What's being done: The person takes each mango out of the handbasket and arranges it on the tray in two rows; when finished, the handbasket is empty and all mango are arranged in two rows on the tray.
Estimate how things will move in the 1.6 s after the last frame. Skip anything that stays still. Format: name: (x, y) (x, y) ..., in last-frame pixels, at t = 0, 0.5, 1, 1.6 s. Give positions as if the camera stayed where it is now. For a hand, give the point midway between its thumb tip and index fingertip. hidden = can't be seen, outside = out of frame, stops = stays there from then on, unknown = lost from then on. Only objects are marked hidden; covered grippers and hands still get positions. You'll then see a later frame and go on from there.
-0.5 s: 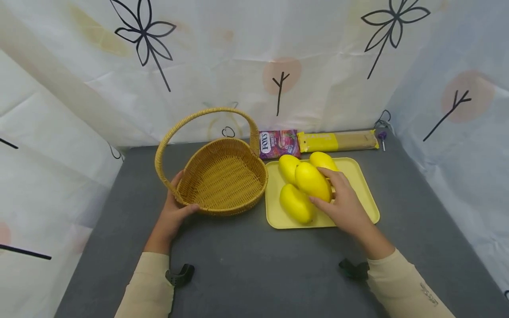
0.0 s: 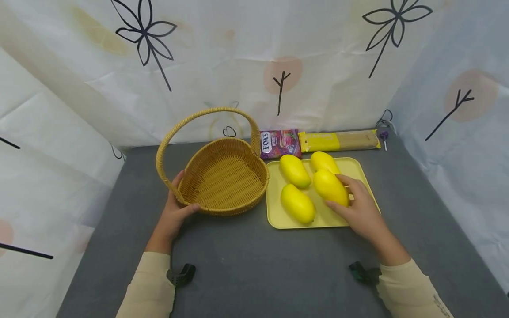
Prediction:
yellow mango: (331, 188) (334, 201) stops
right hand: (332, 189) (333, 201) (334, 198) (335, 197)

